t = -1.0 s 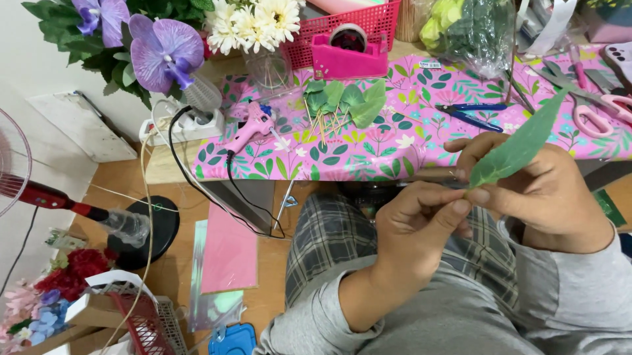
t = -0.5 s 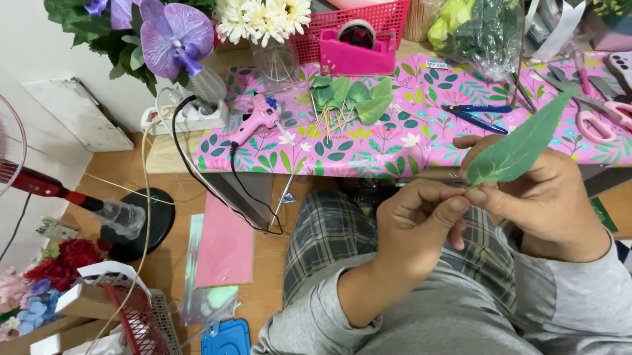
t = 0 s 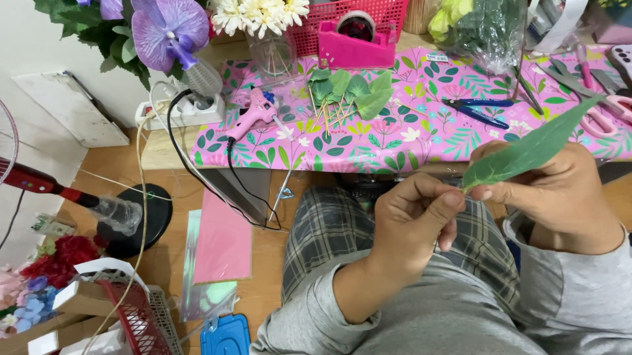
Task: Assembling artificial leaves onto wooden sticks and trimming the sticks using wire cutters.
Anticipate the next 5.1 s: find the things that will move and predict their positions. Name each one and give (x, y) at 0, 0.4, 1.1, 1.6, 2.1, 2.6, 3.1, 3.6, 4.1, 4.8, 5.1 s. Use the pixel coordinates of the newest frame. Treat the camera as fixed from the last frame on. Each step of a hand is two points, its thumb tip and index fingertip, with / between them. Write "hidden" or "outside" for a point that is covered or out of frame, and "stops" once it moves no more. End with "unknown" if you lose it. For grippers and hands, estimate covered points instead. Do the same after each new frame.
green artificial leaf on a wooden stick: (528, 149) (552, 173) (576, 175) (574, 185) (547, 161) (529, 164) (549, 147) (560, 159) (557, 155) (555, 144) (559, 151)
left hand: (453, 199)/(451, 200) (472, 208)/(468, 211) (488, 201)/(485, 203) (483, 207)/(488, 198) (485, 211)/(484, 216) (485, 209)/(491, 220) (479, 202)/(481, 200) (477, 201)/(478, 209) (487, 203)/(493, 205) (479, 194)/(486, 177) (474, 199)/(485, 180)
right hand: (481, 195)/(482, 171) (496, 216)/(476, 187) (503, 203)/(502, 190) (491, 205)/(491, 188) (504, 216)/(497, 209) (500, 211)/(497, 203) (490, 198)/(488, 184) (489, 198)/(477, 175) (501, 195)/(499, 187) (495, 192)/(496, 179) (496, 195)/(500, 176)

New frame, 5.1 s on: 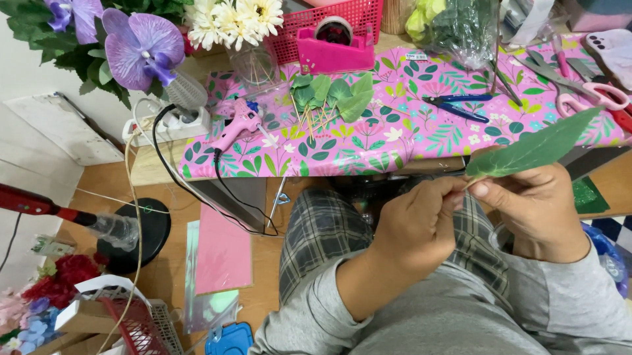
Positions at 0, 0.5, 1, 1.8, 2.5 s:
green artificial leaf on a wooden stick: (533, 148) (521, 145) (539, 140) (535, 135) (464, 170)
left hand: (452, 199)/(460, 181) (457, 200)/(466, 193) (463, 198)/(464, 188) (473, 206)/(469, 175) (450, 191)/(456, 180)
right hand: (479, 193)/(482, 174) (481, 193)/(487, 176) (484, 188)/(486, 178) (490, 185)/(490, 172) (460, 202)/(456, 192)

